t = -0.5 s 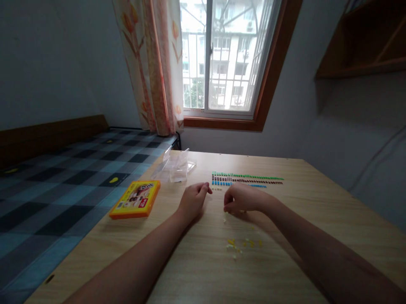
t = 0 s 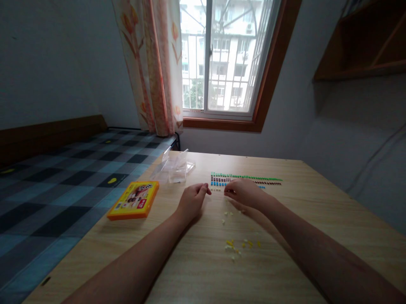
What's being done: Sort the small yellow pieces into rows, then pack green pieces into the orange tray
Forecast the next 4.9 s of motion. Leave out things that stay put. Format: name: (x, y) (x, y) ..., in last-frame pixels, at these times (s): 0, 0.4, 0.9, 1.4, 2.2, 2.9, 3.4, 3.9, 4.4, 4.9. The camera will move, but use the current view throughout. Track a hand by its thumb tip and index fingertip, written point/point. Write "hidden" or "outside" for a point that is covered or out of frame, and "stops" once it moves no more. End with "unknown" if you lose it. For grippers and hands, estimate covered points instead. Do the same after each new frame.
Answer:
small pale yellow piece: (226, 214) (226, 214) (226, 214) (226, 214) (226, 214) (226, 214) (226, 209) (226, 191) stops
right hand: (227, 194)/(227, 197) (229, 197)/(226, 199) (227, 193)/(223, 191) (226, 195)/(224, 197) (224, 189)/(222, 191) (227, 193)/(224, 194) (231, 206)/(229, 209) (229, 190)/(226, 191) stops

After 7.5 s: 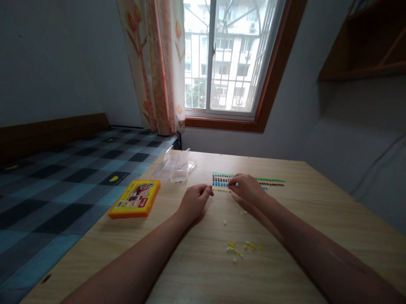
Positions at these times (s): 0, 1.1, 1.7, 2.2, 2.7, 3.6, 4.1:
small pale yellow piece: (242, 214) (242, 214) (242, 214) (241, 212) (238, 207) (232, 193) (231, 192)
right hand: (230, 187)/(228, 188) (231, 191)/(230, 191) (242, 202)/(239, 203) (244, 213)/(245, 217) (241, 209)/(239, 212) (237, 191)/(233, 194) (234, 192)/(231, 196)

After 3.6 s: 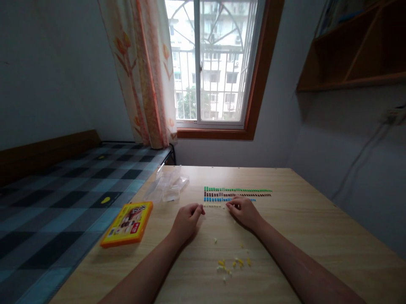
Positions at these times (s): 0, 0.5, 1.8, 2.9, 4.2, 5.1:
small pale yellow piece: (216, 241) (216, 241) (216, 241) (216, 241) (216, 241) (223, 218)
right hand: (228, 205)/(226, 208) (226, 206)/(223, 211) (238, 220)/(232, 222) (229, 206)/(226, 206) (223, 237)/(215, 235) (227, 219)/(224, 221)

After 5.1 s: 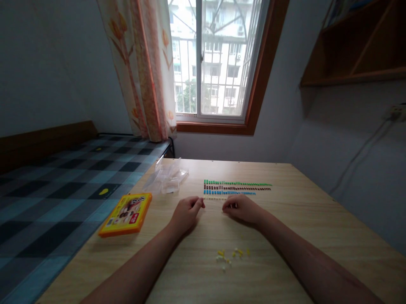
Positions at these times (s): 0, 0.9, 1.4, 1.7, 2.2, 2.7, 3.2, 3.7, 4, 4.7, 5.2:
small pale yellow piece: (223, 210) (229, 200) stops
left hand: (202, 199)/(203, 210) (203, 200)/(204, 210) (203, 200)/(204, 210) (203, 200)/(204, 210) (214, 225)/(208, 232) (218, 251)/(208, 249) (216, 250)/(207, 246) (213, 238)/(204, 232) (222, 225)/(211, 231) (219, 230)/(222, 233) (219, 228)/(224, 231)
right hand: (226, 212)/(223, 214) (231, 199)/(229, 199) (231, 199)/(229, 200) (231, 198)/(229, 199) (234, 192)/(234, 194) (240, 213)/(237, 216) (241, 210)/(238, 214) (240, 209)/(238, 214) (236, 215)/(234, 219) (231, 230)/(227, 232) (232, 229)/(227, 231)

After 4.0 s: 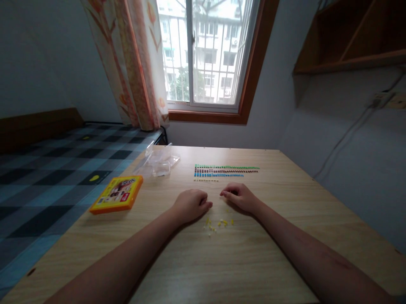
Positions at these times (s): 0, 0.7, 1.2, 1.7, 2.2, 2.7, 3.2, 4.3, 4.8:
small pale yellow piece: hidden (212, 208) (213, 207) (212, 207) (212, 206) (212, 206) (212, 206) (211, 205) (200, 188)
left hand: (209, 203)/(199, 209) (207, 207)/(210, 210) (206, 205)/(211, 208) (202, 200)/(206, 200) (200, 189)/(198, 178) (200, 189)/(199, 183) (202, 188)/(199, 180) (209, 206)/(213, 210) (198, 187)/(199, 192)
right hand: (222, 194)/(221, 198) (217, 207)/(214, 209) (218, 206)/(213, 208) (217, 208)/(212, 209) (216, 207)/(212, 208) (219, 199)/(215, 202) (219, 198)/(216, 201) (221, 197)/(215, 197) (218, 202)/(211, 201)

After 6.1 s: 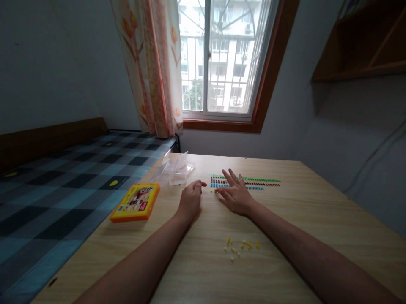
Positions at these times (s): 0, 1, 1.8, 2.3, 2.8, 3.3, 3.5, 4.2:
left hand: (199, 181)/(206, 186) (201, 183)/(207, 186) (202, 183)/(207, 185) (201, 183)/(206, 186) (203, 183)/(207, 186) (205, 185)/(210, 190) (219, 199)/(218, 208) (225, 231)/(212, 231)
right hand: (220, 193)/(215, 192) (228, 185)/(222, 184) (236, 208)/(235, 209) (242, 191)/(241, 192) (240, 192)/(239, 193) (241, 191)/(239, 192) (241, 191)/(239, 193) (249, 225)/(247, 229)

